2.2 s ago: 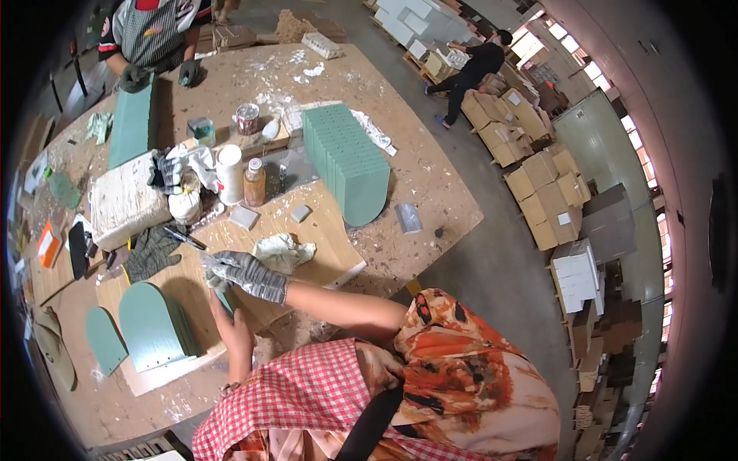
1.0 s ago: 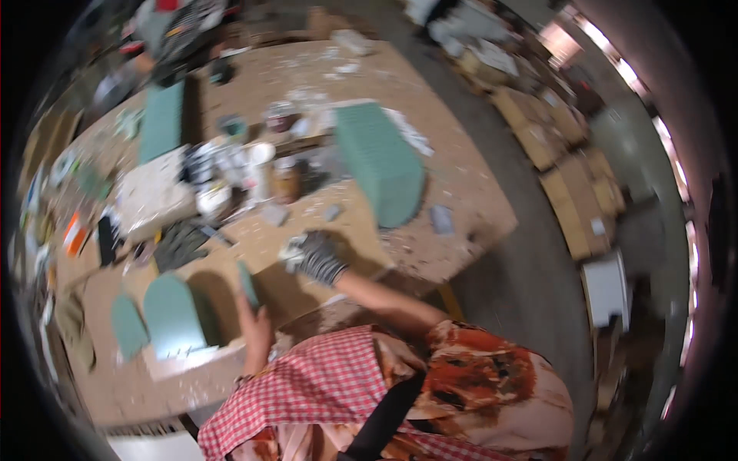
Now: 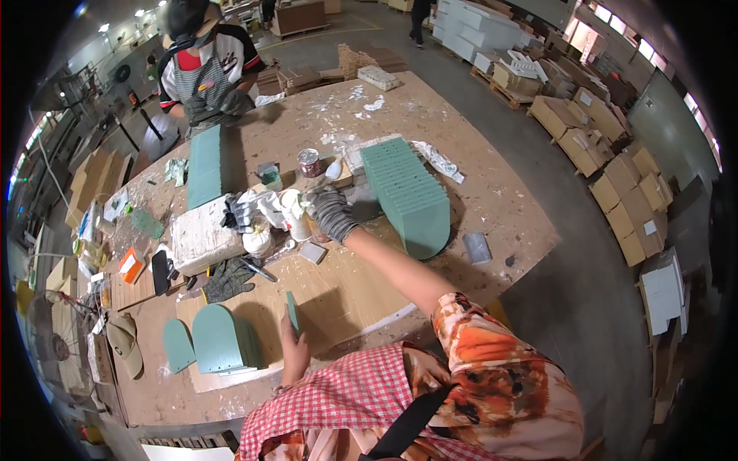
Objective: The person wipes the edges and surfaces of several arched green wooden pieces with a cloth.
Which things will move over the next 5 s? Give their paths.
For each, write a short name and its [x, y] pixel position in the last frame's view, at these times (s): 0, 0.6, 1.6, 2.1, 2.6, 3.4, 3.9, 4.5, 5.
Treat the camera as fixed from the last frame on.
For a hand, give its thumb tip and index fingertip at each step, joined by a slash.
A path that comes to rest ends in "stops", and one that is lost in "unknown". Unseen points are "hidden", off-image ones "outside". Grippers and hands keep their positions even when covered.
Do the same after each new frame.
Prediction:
arched green wooden piece: [293, 313] [290, 311] [290, 311] [287, 316] [291, 318] [301, 310] [299, 318] [297, 328] [296, 319]
crumpled white cloth: [307, 203] [305, 198] [404, 251] [387, 228] [405, 201] [326, 189] [267, 317] [269, 303] [273, 294]
small bottle of amber liquid: hidden hidden [380, 214] [371, 266] [384, 208] [339, 218] stops
left hand: [304, 337]/[288, 309] [295, 334]/[282, 306] [295, 332]/[287, 308] [291, 331]/[283, 313] [300, 339]/[285, 324] [309, 331]/[295, 311] [304, 334]/[296, 319] [305, 343]/[301, 332] [304, 340]/[293, 316]
right hand: [311, 204]/[312, 202] [293, 209]/[298, 210] [404, 221]/[397, 221] [381, 237]/[386, 222] [402, 230]/[399, 226] [342, 193]/[338, 180] [287, 318]/[277, 308] [289, 314]/[272, 303] [296, 297]/[280, 285]

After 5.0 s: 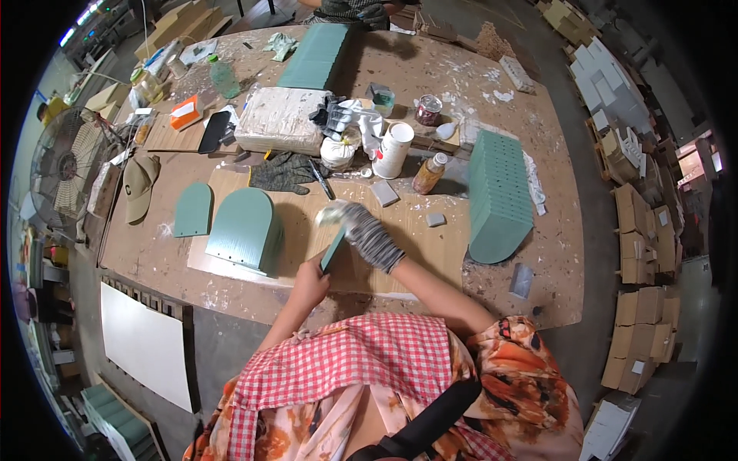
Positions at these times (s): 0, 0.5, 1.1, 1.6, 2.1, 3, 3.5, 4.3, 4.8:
arched green wooden piece: [333, 248] [325, 260] [328, 249] [355, 212] [361, 222] [357, 202] [373, 229] [310, 255] [334, 219]
crumpled white cloth: [332, 214] [316, 234] [387, 193] [332, 235] [403, 230] [304, 246] [336, 188] [410, 225] [396, 251]
left hand: [329, 273]/[333, 244] [327, 274]/[330, 254] [316, 279]/[320, 263] [311, 214]/[340, 213] [325, 218]/[340, 213] [274, 218]/[328, 207] [339, 258]/[344, 252] [265, 228]/[287, 211] [284, 200]/[299, 199]
right hand: [346, 228]/[338, 207] [336, 245]/[329, 233] [396, 199]/[390, 195] [338, 254]/[323, 233] [400, 230]/[405, 208] [325, 263]/[311, 237] [345, 220]/[343, 182] [420, 233]/[413, 223] [391, 238]/[379, 230]

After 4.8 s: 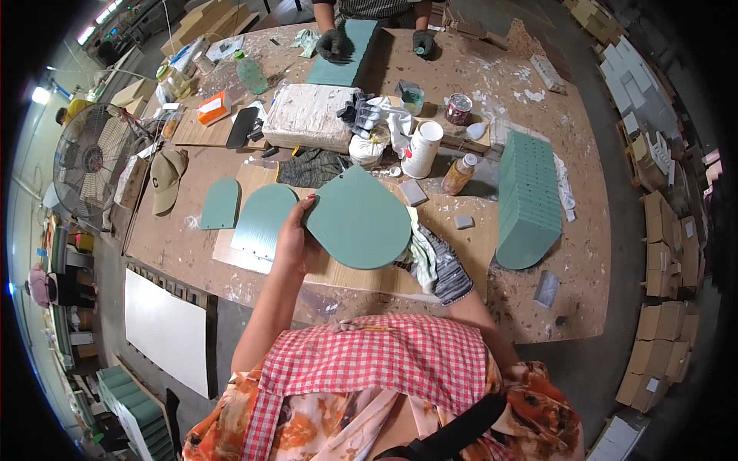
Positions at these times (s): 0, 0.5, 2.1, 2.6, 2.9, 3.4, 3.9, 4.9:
arched green wooden piece: [359, 219] [355, 231] [378, 233] [386, 236] [403, 228] [274, 183] [268, 217] [290, 205]
crumpled white cloth: [421, 252] [416, 256] [379, 179] [394, 171] [419, 159] [424, 231] [430, 243] [482, 131]
left hand: [309, 198]/[324, 198] [307, 215]/[317, 219] [353, 223]/[363, 234] [367, 232]/[370, 249] [369, 238]/[374, 253] [245, 209]/[244, 197] [241, 243]/[254, 224] [297, 226]/[275, 178]
right hand: [416, 240]/[405, 231] [416, 233]/[396, 226] [397, 221]/[392, 192] [412, 203]/[410, 173] [439, 189]/[438, 168] [439, 227]/[431, 223] [441, 243]/[435, 236] [490, 142]/[492, 130]

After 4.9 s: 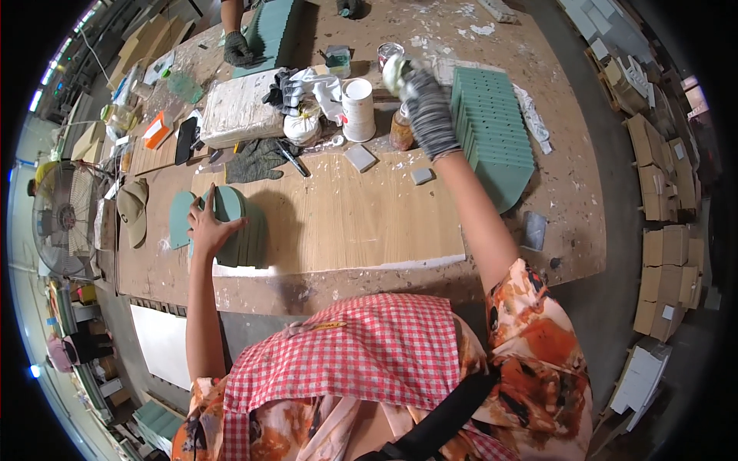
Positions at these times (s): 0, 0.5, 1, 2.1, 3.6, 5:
arched green wooden piece: [224, 210] [211, 227] stops
arched green wooden piece: [505, 187] [505, 187] [505, 187] [425, 213] [352, 231] [352, 231]
crumpled white cloth: [398, 75] [397, 103] [582, 199] [608, 204] [342, 213] [340, 211]
small bottle of amber liquid: [402, 129] [493, 140] [585, 164] [612, 235] [392, 118] [392, 118]
left hand: [243, 226]/[212, 187] [238, 225]/[204, 188] [448, 185]/[471, 152] [383, 217]/[383, 208] [364, 260]/[336, 212] [356, 293]/[348, 260]
right hand: [410, 84]/[409, 70] [382, 110]/[379, 102] [579, 192]/[571, 174] [598, 230]/[592, 208] [378, 220]/[367, 204] [379, 215]/[382, 210]

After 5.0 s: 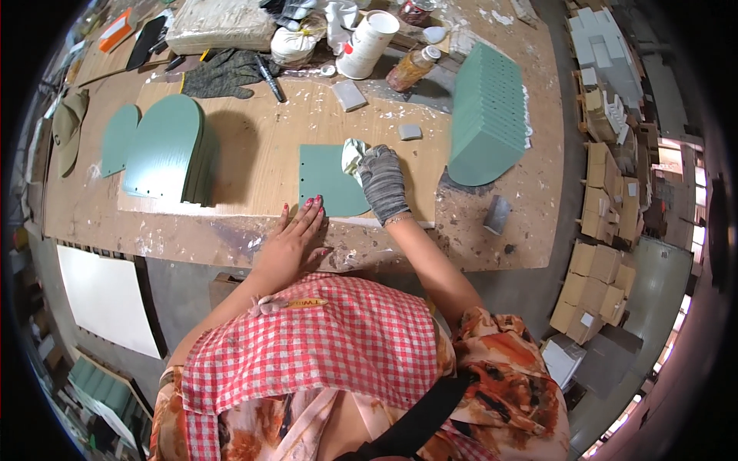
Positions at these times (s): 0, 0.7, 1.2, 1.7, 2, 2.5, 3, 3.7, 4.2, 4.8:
arched green wooden piece: [336, 180] [336, 180] [336, 180] [336, 180] [336, 180] [336, 181] [326, 185] [325, 155] [324, 136] [323, 139]
crumpled white cloth: [355, 157] [297, 210] [341, 202] [373, 192] [393, 186] [450, 185] stops
small gray sanding sponge: [411, 131] [411, 131] [411, 131] [411, 131] [411, 131] [407, 130] [378, 150] [380, 177] [358, 199] [377, 171]
left hand: [324, 251]/[322, 211] [261, 255]/[268, 232] [266, 189]/[273, 167] [297, 179]/[286, 147] [308, 176]/[292, 135] [296, 219]/[313, 145] [310, 224]/[275, 149] [310, 185]/[316, 174] [313, 179]/[313, 158] [309, 177]/[308, 157]
right hand: [361, 166]/[364, 161] [318, 209]/[317, 200] [352, 198]/[350, 199] [363, 192]/[362, 197] [390, 190]/[388, 186] [409, 137]/[411, 119] [392, 154]/[373, 150] [379, 200]/[388, 164] [348, 223]/[363, 190] [364, 192]/[379, 163]

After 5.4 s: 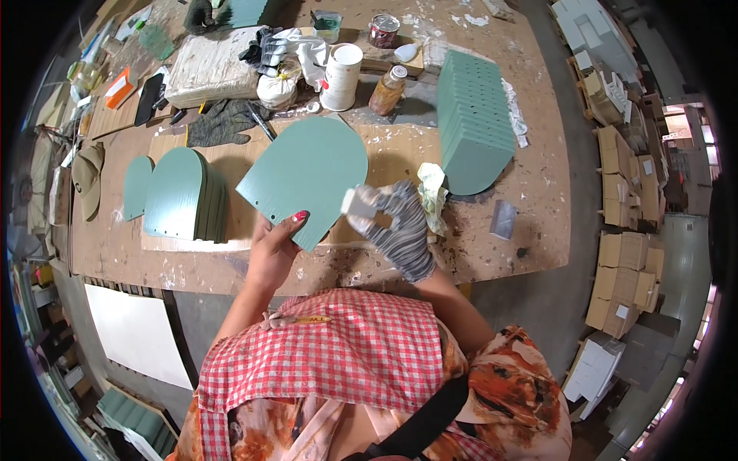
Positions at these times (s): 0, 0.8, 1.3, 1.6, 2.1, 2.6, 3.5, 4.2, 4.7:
arched green wooden piece: [306, 179] [319, 214] [313, 223] [308, 230] [306, 215] [315, 223] [323, 239] [311, 215] [323, 204]
crumpled white cloth: [432, 195] [432, 195] [432, 195] [432, 195] [432, 195] [432, 195] [432, 195] [424, 175] [327, 160]
small gray sanding sponge: [357, 204] [371, 159] [309, 181] [284, 195] [316, 169] [376, 158] [306, 176] [381, 171] hidden
left hand: [294, 216]/[292, 196] [297, 250]/[298, 227] [304, 252]/[303, 225] [304, 247]/[304, 225] [297, 248]/[297, 226] [291, 252]/[293, 235] [299, 241]/[307, 222] [284, 223]/[293, 219] [293, 232]/[304, 208]
right hand: [353, 224]/[360, 193] [371, 179]/[372, 148] [315, 195]/[310, 165] [288, 210]/[283, 175] [315, 185]/[320, 156] [373, 171]/[381, 150] [305, 192]/[307, 164] [412, 192]/[423, 171] [349, 178]/[341, 158]

